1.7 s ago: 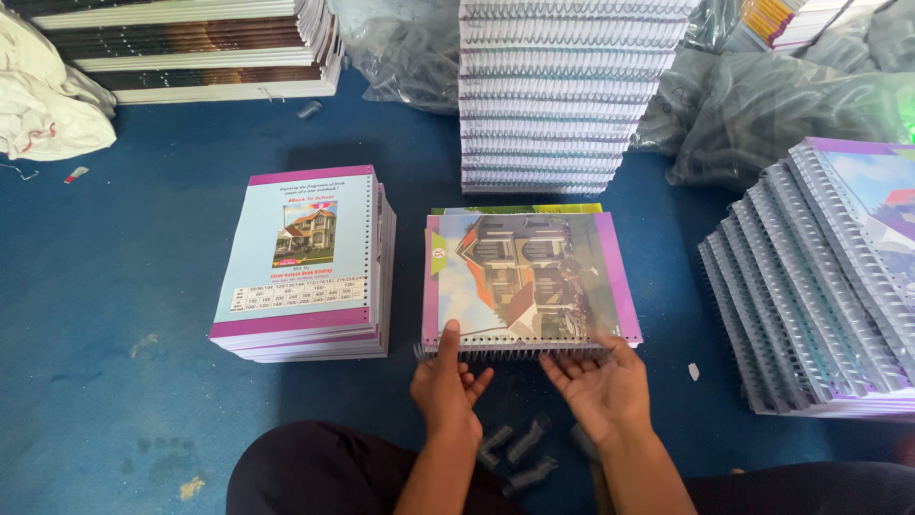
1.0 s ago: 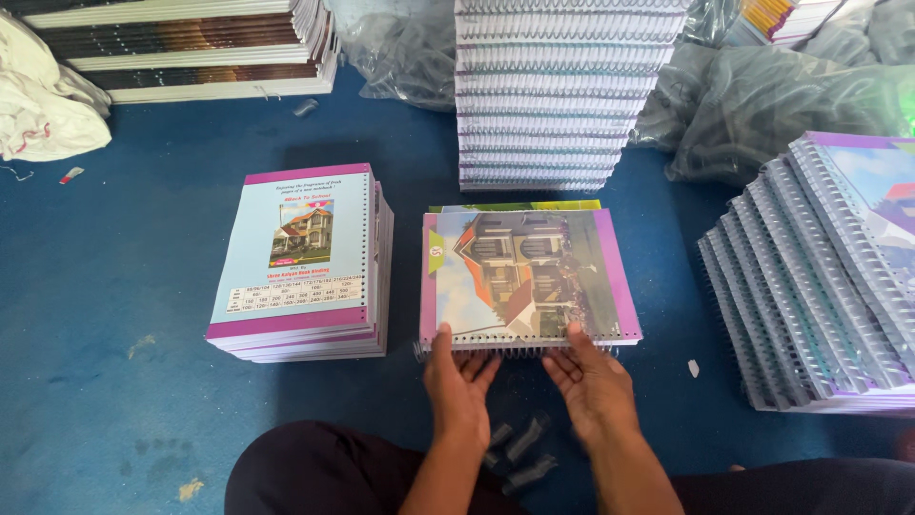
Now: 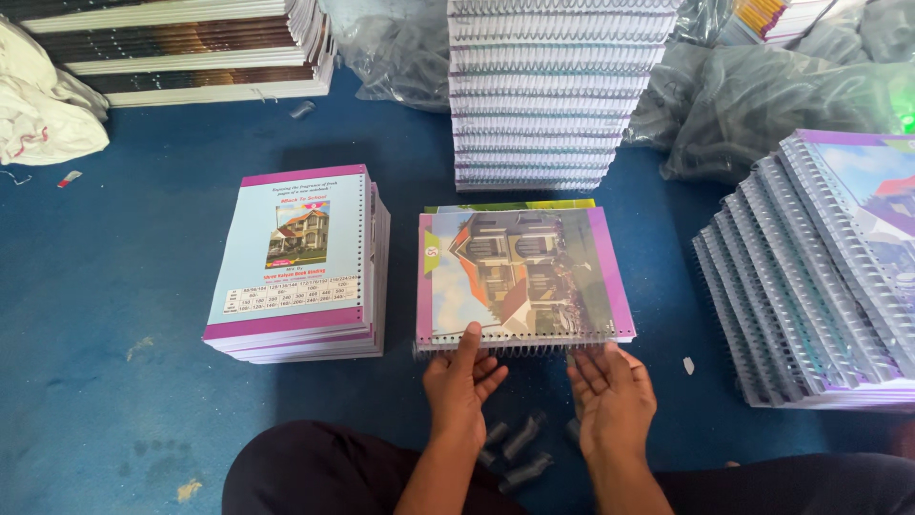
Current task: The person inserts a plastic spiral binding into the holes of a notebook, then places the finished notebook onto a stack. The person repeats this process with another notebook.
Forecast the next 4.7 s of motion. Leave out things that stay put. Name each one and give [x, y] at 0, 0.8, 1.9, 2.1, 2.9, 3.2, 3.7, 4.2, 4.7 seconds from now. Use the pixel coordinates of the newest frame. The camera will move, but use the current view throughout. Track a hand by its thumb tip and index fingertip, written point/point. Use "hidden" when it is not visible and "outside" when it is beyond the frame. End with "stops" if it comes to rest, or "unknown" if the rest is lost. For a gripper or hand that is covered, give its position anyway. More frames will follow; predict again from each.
left hand: [473, 327]/[476, 343] [461, 329]/[468, 337] [456, 332]/[460, 329] [464, 329]/[466, 342] [444, 334]/[456, 335] [447, 326]/[464, 346] [444, 326]/[462, 336] [452, 343]/[450, 341] [441, 337]/[447, 329]
right hand: [613, 347]/[609, 348] [608, 313]/[589, 339] [565, 325]/[563, 344] [571, 332]/[562, 325] [577, 329]/[572, 344] [623, 347]/[615, 347] [621, 325]/[601, 339] [621, 321]/[604, 339] [597, 327]/[590, 338]

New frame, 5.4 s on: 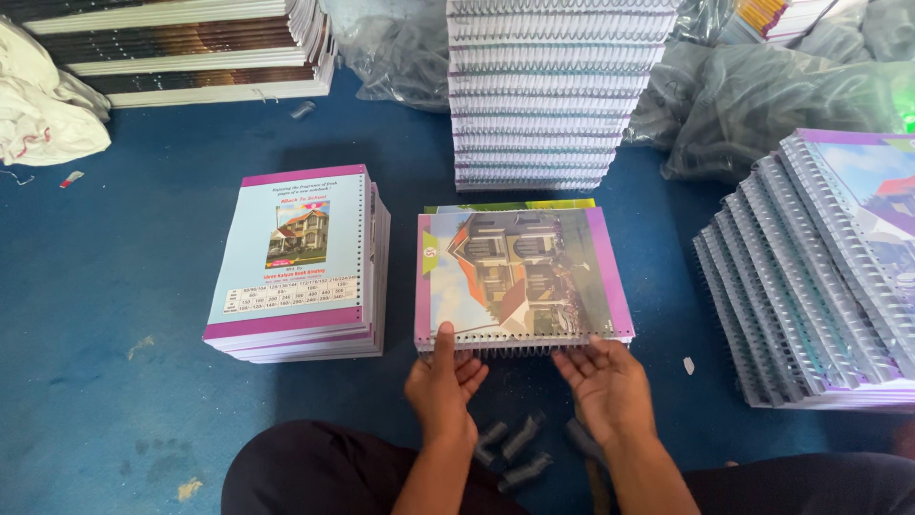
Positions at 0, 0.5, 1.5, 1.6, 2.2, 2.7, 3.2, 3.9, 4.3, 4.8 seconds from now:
clear plastic spiral coil: [522, 348] [521, 348] [523, 348] [523, 348] [521, 349] [525, 348] [525, 347] [524, 346] [523, 344] [525, 319]
left hand: [445, 326]/[454, 350] [451, 328]/[472, 348] [447, 336]/[461, 334] [440, 344]/[445, 333] [435, 335]/[449, 355] [416, 329]/[439, 347] [393, 348]/[444, 349] [473, 331]/[478, 340] [434, 358]/[400, 337] [432, 340]/[413, 289]
right hand: [593, 331]/[586, 330] [621, 337]/[608, 334] [633, 331]/[609, 335] [634, 331]/[609, 335] [630, 325]/[600, 339] [638, 319]/[601, 336] [629, 332]/[607, 327] [587, 326]/[576, 336] [638, 329]/[643, 320] [649, 312]/[625, 287]

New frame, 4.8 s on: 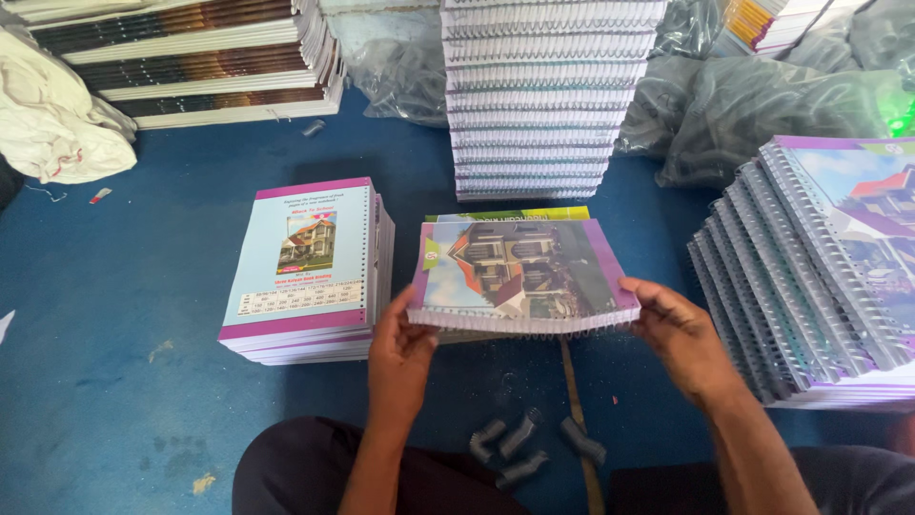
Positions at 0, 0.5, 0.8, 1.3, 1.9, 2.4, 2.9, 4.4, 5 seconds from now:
purple notebook with house cover: [520, 272] [539, 285] [530, 324] [511, 341] [515, 338] [510, 338] [499, 337] stops
clear plastic spiral coil: [523, 322] [545, 258] [533, 274] [511, 308] [519, 308] [515, 307] [507, 305] stops
left hand: [434, 343]/[416, 294] [436, 278]/[415, 250] [430, 295]/[414, 276] [432, 343]/[397, 303] [436, 340]/[413, 306] [423, 349]/[402, 295] [624, 330]/[634, 274] [620, 312]/[613, 291] [622, 315]/[621, 307]
right hand: [645, 315]/[620, 291] [653, 279]/[658, 254] [645, 301]/[645, 280] [594, 340]/[602, 300] [590, 333]/[609, 290] [587, 333]/[591, 311] [593, 341]/[591, 304] [624, 313]/[613, 320] [637, 301]/[623, 308]

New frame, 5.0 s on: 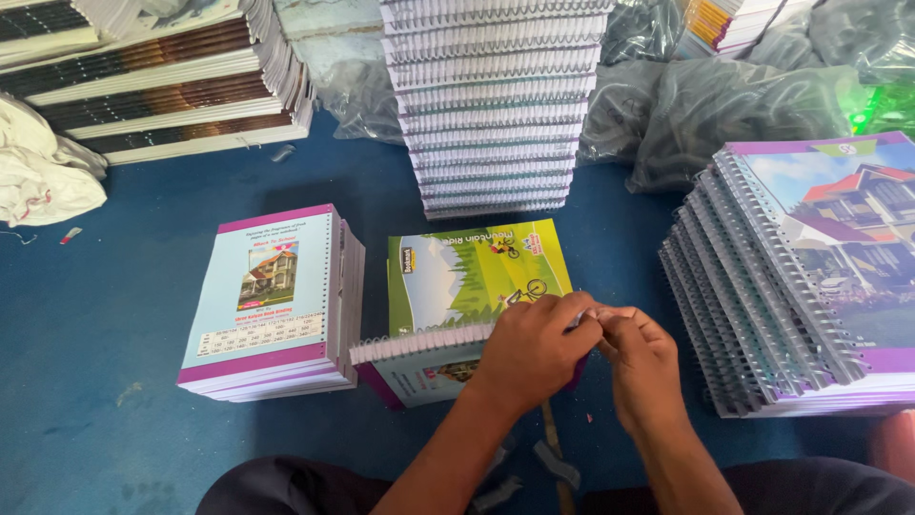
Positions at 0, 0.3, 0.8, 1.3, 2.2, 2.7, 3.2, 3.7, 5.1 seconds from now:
purple notebook with house cover: [469, 363] [470, 358] [470, 354] [475, 356] [464, 353] [439, 318] [427, 296] [456, 328] [462, 359]
clear plastic spiral coil: [472, 333] [473, 319] [473, 324] [478, 325] [468, 321] [445, 297] [405, 284] [447, 292] [460, 329]
left hand: [588, 333]/[586, 325] [590, 325]/[586, 293] [593, 333]/[578, 312] [536, 335]/[529, 289] [436, 316]/[380, 296] [441, 257]/[326, 191] [437, 258]/[404, 159] [433, 321]/[474, 237] [560, 331]/[562, 302]
right hand: [608, 314]/[594, 322] [608, 308]/[591, 312] [600, 313]/[599, 302] [557, 345]/[566, 298] [530, 353]/[528, 331] [484, 372]/[496, 339] [428, 468]/[448, 345] [522, 347]/[570, 273] [584, 326]/[571, 317]

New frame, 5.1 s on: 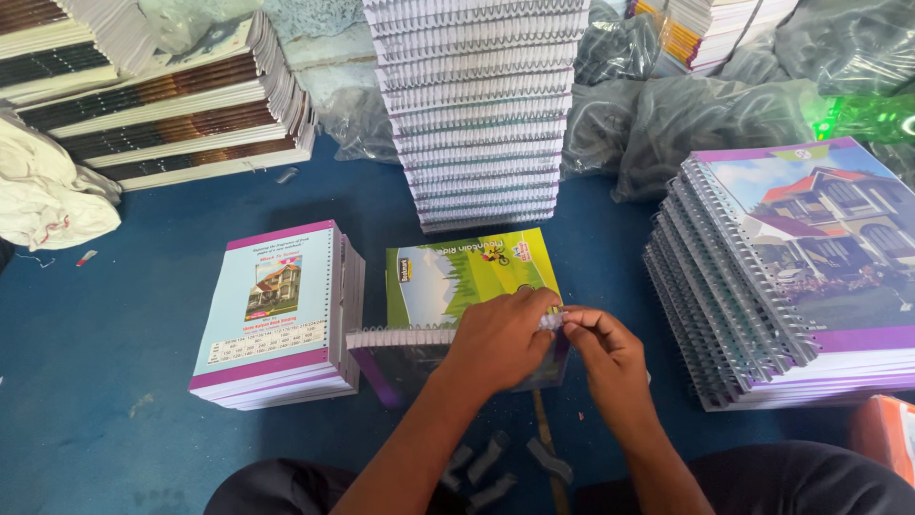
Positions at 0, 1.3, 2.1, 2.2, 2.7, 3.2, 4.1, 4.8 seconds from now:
purple notebook with house cover: [457, 362] [455, 366] [457, 365] [457, 364] [457, 366] [464, 361] [494, 310] [425, 248]
clear plastic spiral coil: [455, 333] [456, 340] [456, 334] [457, 335] [457, 339] [464, 333] [406, 292] [335, 261]
left hand: [549, 332]/[550, 304] [549, 339]/[559, 327] [550, 326]/[565, 301] [553, 328]/[563, 303] [552, 341]/[544, 302] [508, 350]/[503, 322] [440, 295]/[439, 272] [363, 270]/[349, 248]
right hand: [573, 327]/[560, 319] [575, 320]/[565, 321] [583, 311]/[575, 315] [580, 311]/[574, 314] [564, 336]/[559, 303] [546, 344]/[549, 321] [538, 329]/[544, 290] [469, 262]/[476, 221]

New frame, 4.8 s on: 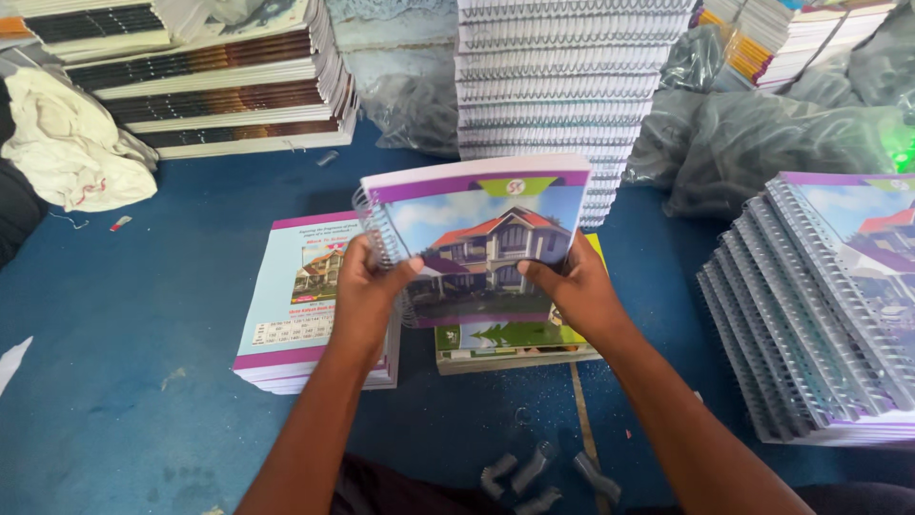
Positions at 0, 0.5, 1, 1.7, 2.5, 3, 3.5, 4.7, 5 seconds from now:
purple notebook with house cover: [479, 246] [474, 252] [504, 247] [539, 286] [682, 242] [909, 236] [911, 291] [879, 300] [876, 300]
clear plastic spiral coil: [386, 250] [381, 259] [437, 209] [538, 243] [753, 158] outside outside outside outside
left hand: [415, 263]/[401, 239] [421, 288]/[413, 262] [444, 257]/[442, 240] [513, 271]/[517, 239] [544, 249]/[543, 259] [820, 240]/[792, 225] [844, 274]/[823, 262] [802, 283]/[774, 283] [834, 299]/[740, 239]
right hand: [522, 265]/[532, 223] [531, 289]/[534, 255] [536, 308]/[532, 294] [546, 286]/[532, 223] [723, 200]/[732, 190] outside outside outside outside

